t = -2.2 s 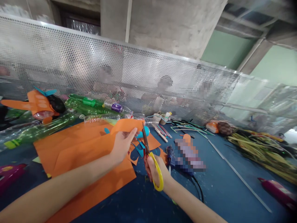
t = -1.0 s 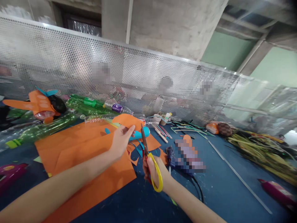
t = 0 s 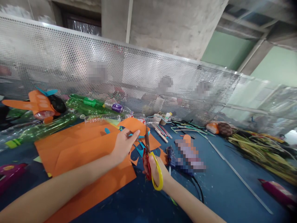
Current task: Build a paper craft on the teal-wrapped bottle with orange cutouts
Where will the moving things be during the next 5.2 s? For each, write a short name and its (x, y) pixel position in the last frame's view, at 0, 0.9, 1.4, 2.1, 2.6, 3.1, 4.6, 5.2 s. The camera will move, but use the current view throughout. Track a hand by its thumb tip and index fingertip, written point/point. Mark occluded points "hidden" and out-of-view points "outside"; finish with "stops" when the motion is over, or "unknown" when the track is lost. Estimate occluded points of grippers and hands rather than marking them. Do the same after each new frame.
yellow and red scissors: (149, 157) (150, 155) (150, 155) (148, 155) (149, 155) (149, 155) (152, 151) (144, 161)
rounded orange paper cutout: (133, 125) (133, 123) (129, 115) (129, 115) (133, 119) (133, 117) (135, 124) (140, 132)
left hand: (140, 131)/(139, 135) (138, 128)/(136, 130) (134, 127)/(136, 121) (134, 125)/(135, 124) (137, 130)/(139, 128) (138, 130)/(138, 130) (140, 133)/(141, 128) (141, 145)/(144, 129)
right hand: (148, 153)/(145, 165) (147, 153)/(149, 164) (146, 154)/(150, 165) (144, 154)/(147, 166) (147, 154)/(145, 169) (147, 154)/(146, 168) (147, 148)/(148, 160) (144, 158)/(147, 159)

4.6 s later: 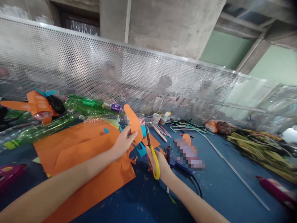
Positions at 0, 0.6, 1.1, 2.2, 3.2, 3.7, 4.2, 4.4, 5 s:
yellow and red scissors: (151, 151) (143, 160) stops
rounded orange paper cutout: (134, 124) (139, 131) (140, 141) (148, 142) (151, 144) (148, 139) (148, 137) (147, 137) (147, 135)
left hand: (138, 132)/(140, 128) (140, 144)/(143, 129) (141, 143)/(144, 135) (150, 150)/(152, 145) (151, 154)/(153, 154) (150, 150)/(149, 148) (149, 147)/(150, 147) (149, 149)/(149, 147) (147, 146)/(146, 144)
right hand: (146, 148)/(147, 159) (143, 157)/(146, 158) (147, 153)/(144, 144) (152, 143)/(156, 148) (155, 140)/(156, 143) (153, 140)/(149, 145) (148, 146)/(148, 146) (148, 147)/(149, 148) (149, 146)/(151, 142)

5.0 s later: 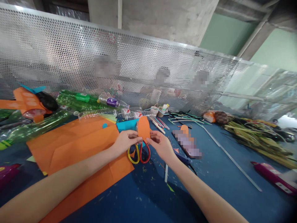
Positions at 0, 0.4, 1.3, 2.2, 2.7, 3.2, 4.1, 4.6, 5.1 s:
yellow and red scissors: (139, 151) (139, 151) (139, 151) (139, 151) (139, 151) (138, 152) (149, 143) (148, 147) (143, 149)
rounded orange paper cutout: (144, 128) (143, 128) (140, 134) (148, 135) (139, 136) (137, 134) (128, 120) (126, 121) (126, 132)
left hand: (144, 139)/(143, 137) (143, 137)/(142, 136) (143, 136)/(143, 134) (142, 132)/(140, 123) (137, 138)/(143, 131) (136, 137)/(141, 124) (129, 123)/(133, 110) (126, 126)/(132, 110) (129, 136)/(138, 119)
right hand: (147, 139)/(148, 135) (149, 137)/(149, 134) (147, 140)/(149, 135) (150, 135)/(152, 130) (146, 138)/(148, 144) (139, 153)/(144, 153) (148, 139)/(144, 151) (146, 143)/(146, 158) (141, 148)/(145, 162)

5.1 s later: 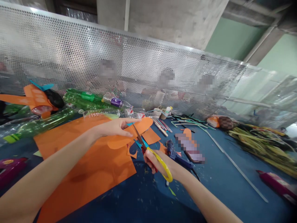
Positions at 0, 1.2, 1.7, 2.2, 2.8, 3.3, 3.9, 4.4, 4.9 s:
yellow and red scissors: (148, 151) (147, 150) (147, 151) (147, 150) (146, 151) (161, 137) (156, 137) (152, 139) (152, 139)
rounded orange paper cutout: (130, 133) (130, 134) (130, 134) (129, 134) (128, 134) (118, 133) (127, 138) (130, 144) (126, 151)
rounded orange paper cutout: hidden hidden hidden hidden hidden (133, 125) (139, 130) (144, 137) (152, 139)
left hand: (133, 136)/(143, 120) (133, 137)/(143, 120) (133, 137)/(142, 121) (133, 138)/(142, 121) (132, 138)/(142, 121) (128, 131)/(134, 119) (137, 135)/(140, 131) (141, 140)/(142, 139) (137, 151)/(145, 134)
right hand: (144, 149)/(148, 163) (143, 150)/(149, 165) (143, 150)/(150, 163) (142, 150)/(150, 163) (142, 150)/(151, 165) (154, 139)/(159, 148) (154, 141)/(157, 141) (149, 144)/(149, 140) (149, 141)/(147, 140)

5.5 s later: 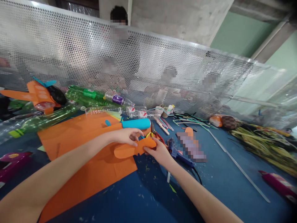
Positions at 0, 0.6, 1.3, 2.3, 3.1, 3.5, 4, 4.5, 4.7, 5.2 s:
rounded orange paper cutout: (126, 151) (110, 144) stops
rounded orange paper cutout: (147, 144) (135, 162) stops
small orange paper rectangle: hidden hidden (137, 134) (140, 127) (150, 128) (147, 133) (152, 135) stops
left hand: (138, 147)/(144, 138) (128, 138)/(136, 141) (133, 143)/(135, 145) (134, 118)/(134, 119) (143, 124)/(142, 129) (147, 131)/(150, 130) (151, 137)/(154, 137) (151, 142)/(149, 143) stops
right hand: (144, 148)/(145, 143) (140, 154)/(137, 149) (145, 150)/(141, 146) (146, 144)/(147, 136) (158, 135)/(155, 131) (149, 143)/(148, 141) (152, 138)/(156, 141) (154, 136)/(152, 137) (154, 135)/(153, 137) (155, 134)/(155, 138)

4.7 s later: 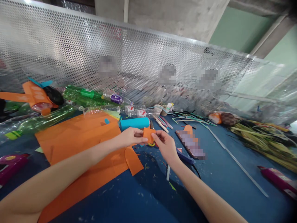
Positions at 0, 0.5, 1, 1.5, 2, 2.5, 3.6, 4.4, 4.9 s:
small orange paper rectangle: (149, 136) (149, 135) (149, 135) (149, 135) (149, 132) (149, 129) (144, 132) (144, 135) (142, 137)
left hand: (149, 141)/(150, 140) (149, 139)/(148, 141) (149, 140)/(147, 142) (150, 141)/(148, 142) (148, 137)/(149, 139) (149, 136)/(148, 138) (142, 138)/(141, 128) (143, 141)/(144, 129) (143, 137)/(141, 146)
right hand: (152, 134)/(152, 135) (154, 133)/(154, 136) (153, 133)/(154, 136) (153, 133)/(154, 137) (147, 138)/(146, 137) (150, 135)/(150, 138) (149, 137)/(148, 140) (149, 139)/(149, 143) (150, 139)/(149, 145)

